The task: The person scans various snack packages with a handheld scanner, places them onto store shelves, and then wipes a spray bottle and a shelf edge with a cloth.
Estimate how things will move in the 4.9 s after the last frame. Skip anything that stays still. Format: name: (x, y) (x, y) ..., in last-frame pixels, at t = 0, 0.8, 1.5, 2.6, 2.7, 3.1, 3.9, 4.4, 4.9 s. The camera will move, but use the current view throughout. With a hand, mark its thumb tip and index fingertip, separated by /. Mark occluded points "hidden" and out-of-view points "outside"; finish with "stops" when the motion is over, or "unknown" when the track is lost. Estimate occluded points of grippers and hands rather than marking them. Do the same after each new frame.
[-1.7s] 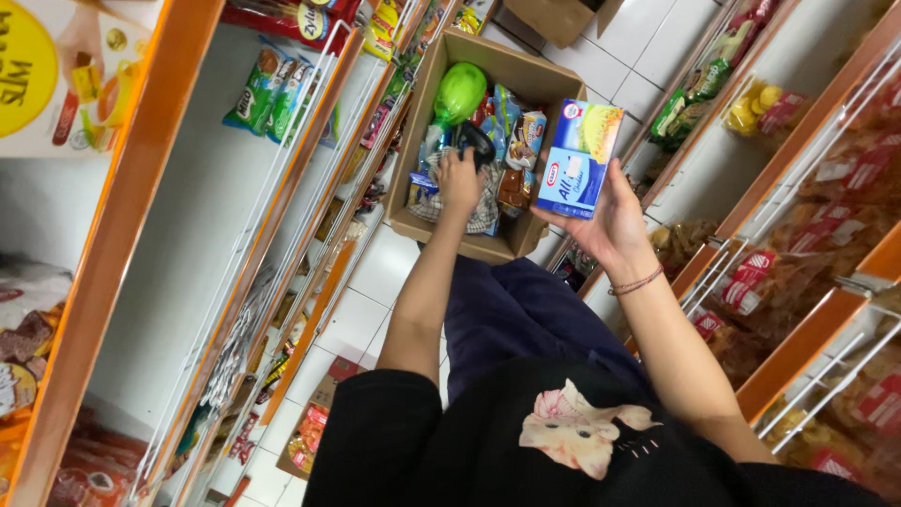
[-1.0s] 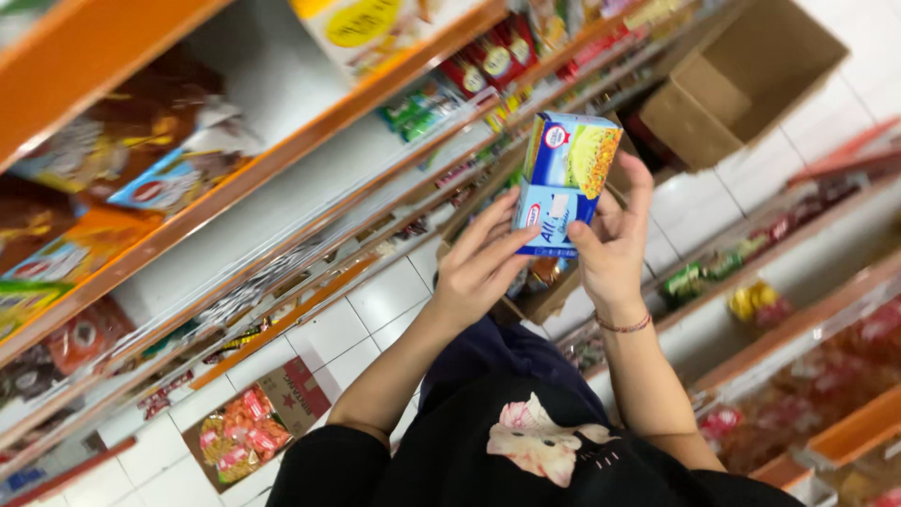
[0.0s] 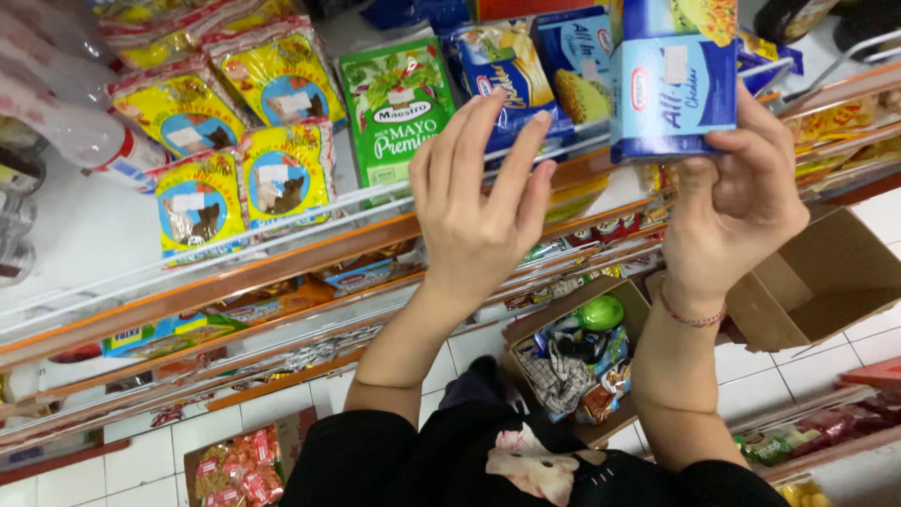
blue Kraft All-in-1 cheddar box: (676, 73) (598, 54) (581, 59) (546, 78) (546, 78) hidden hidden hidden hidden
brown Roma Malkist cracker pack: (598, 403) (598, 403) (598, 403) (598, 403) (598, 403) (598, 403) (608, 397) (630, 369) (646, 360)
left hand: (545, 162)/(540, 114) (536, 152)/(517, 114) (534, 149)/(523, 111) (620, 297)/(630, 281) (622, 309)/(631, 295) (599, 358)/(603, 350) (602, 403)/(618, 372) (623, 381)/(615, 329) (615, 372)/(602, 315)
right hand: (688, 144)/(713, 126) (680, 78)/(676, 72) (594, 144)/(593, 95) (696, 270)/(699, 261) (715, 289)/(714, 281) (692, 357)/(690, 350) (657, 391)/(654, 386) (670, 387)/(650, 377) (673, 380)/(683, 338)

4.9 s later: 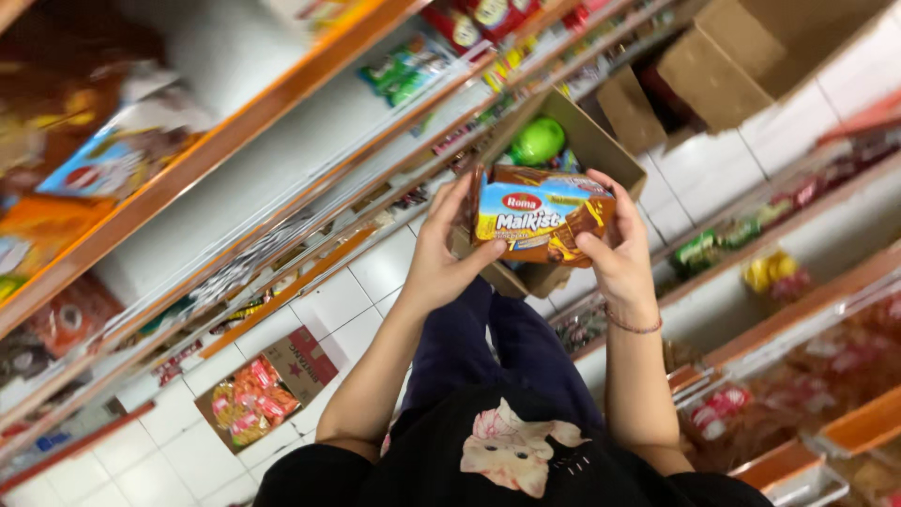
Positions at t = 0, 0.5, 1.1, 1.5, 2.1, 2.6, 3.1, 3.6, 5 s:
brown Roma Malkist cracker pack: (543, 217) (276, 242) outside outside outside outside outside outside hidden
left hand: (502, 244)/(476, 171) (255, 306)/(171, 264) (27, 398)/outside outside outside outside outside outside (391, 282)/(398, 267)
right hand: (575, 236)/(592, 175) (337, 273)/(342, 154) (73, 354)/(1, 254) (37, 338)/outside outside outside outside outside (467, 257)/(466, 251)

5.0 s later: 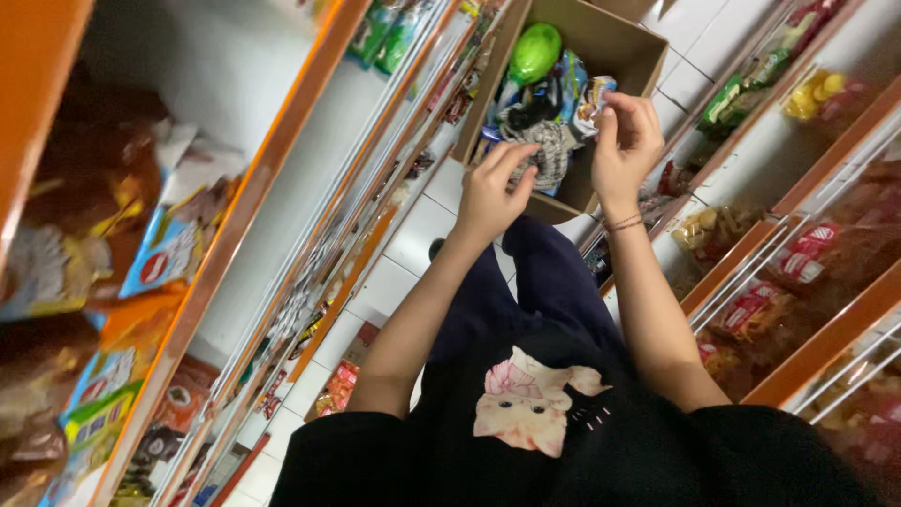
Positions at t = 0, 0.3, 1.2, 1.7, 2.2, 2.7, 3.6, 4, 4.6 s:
white and blue Roma Malkist cracker pack: (593, 107) (593, 107) (605, 42) (640, 93) (645, 101) (644, 115) (661, 106) (707, 112) (684, 91)
plain beige cloth: hidden hidden hidden (568, 112) (568, 112) (550, 122) (675, 51) (672, 140) (647, 224)
black and white checkered cloth: (546, 152) (546, 152) (546, 152) (537, 145) (505, 144) (482, 162) stops
left hand: (530, 170)/(534, 149) (557, 152)/(562, 139) (537, 108)/(541, 105) (533, 184)/(524, 133) (503, 133)/(500, 124) (528, 152)/(531, 137) (647, 164)/(602, 64) (663, 236)/(697, 168) (607, 288)/(625, 237)
right hand: (607, 108)/(604, 101) (633, 111)/(630, 106) (631, 109)/(612, 109) (657, 117)/(627, 107) (662, 127)/(634, 116) (658, 141)/(632, 133) (629, 162)/(607, 142) (677, 162)/(632, 118) (700, 112)/(652, 71)

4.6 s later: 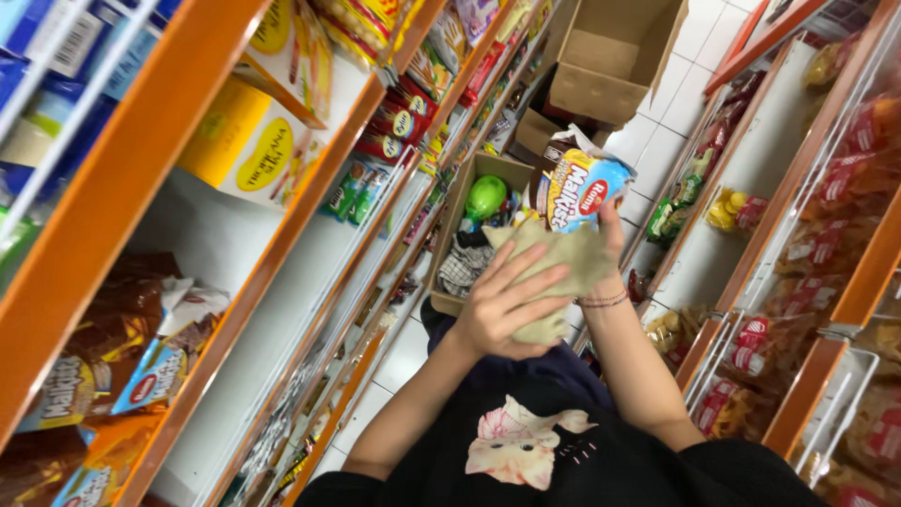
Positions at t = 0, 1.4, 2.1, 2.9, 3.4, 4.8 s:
white and blue Roma Malkist cracker pack: (577, 186) (531, 248) (586, 184) (582, 183) (616, 210) hidden
plain beige cloth: (553, 272) (485, 192) (506, 262) (542, 207) (510, 201) (512, 167)
black and white checkered cloth: (463, 269) (463, 269) (463, 269) (463, 269) (463, 269) (560, 199)
left hand: (554, 342)/(561, 296) (493, 270)/(498, 192) (526, 310)/(520, 271) (559, 275)/(559, 231) (522, 221)/(508, 193) (571, 235)/(547, 171)
right hand: (608, 203)/(572, 177) (581, 218)/(534, 188) (641, 182)/(587, 150) (596, 183)/(567, 159) (664, 209)/(631, 190) (587, 227)/(564, 199)

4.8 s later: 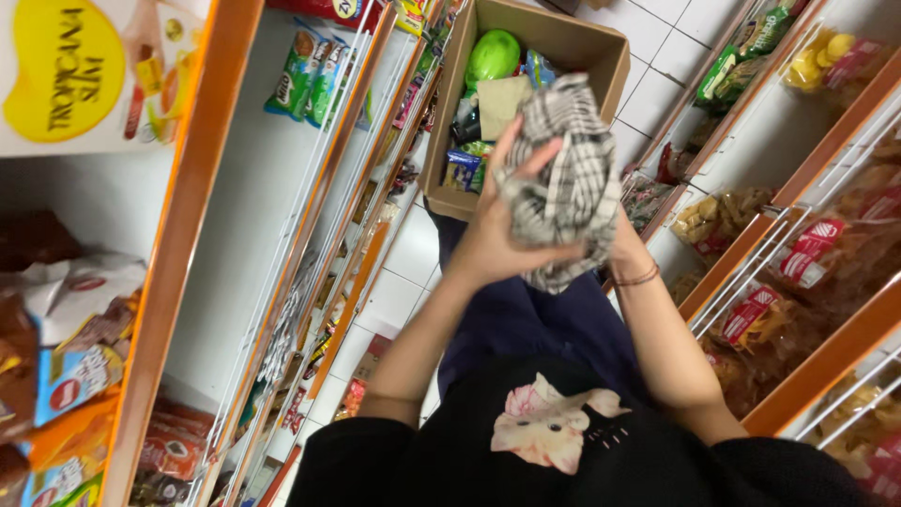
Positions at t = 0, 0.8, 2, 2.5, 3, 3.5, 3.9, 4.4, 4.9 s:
black handheld barcode scanner: (467, 125) (467, 125) (467, 125) (467, 125) (467, 125) (467, 125) (467, 125) (467, 125) (484, 140)
white and blue Roma Malkist cracker pack: hidden (573, 207) (552, 160) (584, 185) (658, 139) (628, 168) (570, 210) (585, 180) (602, 191)
black and white checkered cloth: (560, 183) (507, 139) (470, 121) (498, 142) (531, 195) (509, 186) (523, 186) stops
left hand: (572, 241)/(543, 147) (501, 196)/(481, 155) (495, 149)/(471, 134) (513, 150)/(495, 125) (540, 222)/(517, 193) (539, 183)/(510, 157) (530, 187)/(542, 160) (488, 154)/(485, 139) (475, 151)/(482, 124)
right hand: (599, 200)/(574, 146) (619, 210)/(562, 148) (600, 143)/(597, 106) (606, 191)/(584, 132) (689, 156)/(657, 119) (616, 201)/(651, 155) (591, 234)/(603, 159) (618, 192)/(614, 168) (633, 202)/(629, 185)

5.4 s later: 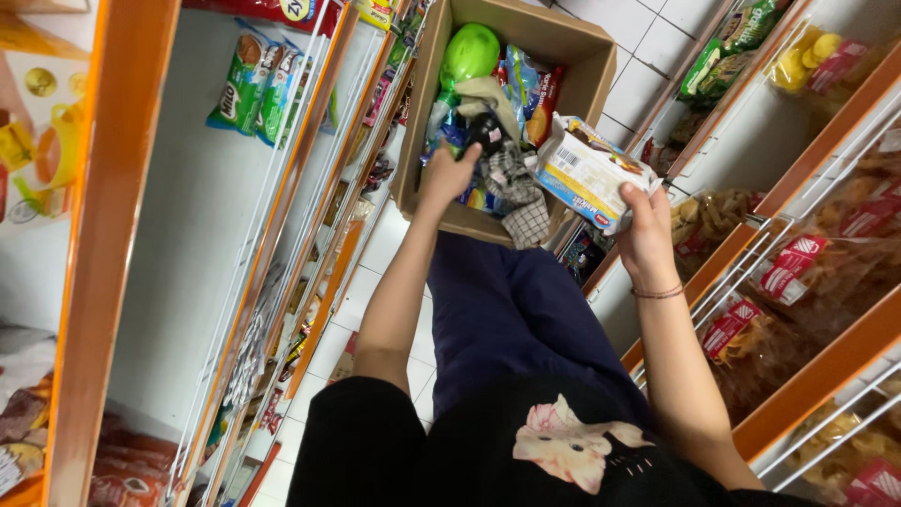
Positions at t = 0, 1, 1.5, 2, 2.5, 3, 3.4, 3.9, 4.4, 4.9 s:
black handheld barcode scanner: (481, 135) (541, 287) (476, 144) (454, 83) stops
white and blue Roma Malkist cracker pack: (594, 173) (593, 165) (625, 159) (587, 157) (453, 253) (256, 441) (90, 433) outside outside outside
left hand: (477, 146)/(449, 146) (554, 330)/(537, 265) (485, 188)/(456, 135) (509, 170)/(499, 121) (441, 276)/(373, 200) (264, 503)/outside (143, 494)/outside (58, 479)/outside outside outside
right hand: (626, 186)/(623, 165) (650, 194)/(620, 142) (654, 182)/(667, 148) (566, 222)/(619, 173) (496, 309)/(514, 246) (331, 387)/(253, 331) (193, 377)/(80, 328) (14, 232)/outside outside (37, 303)/outside

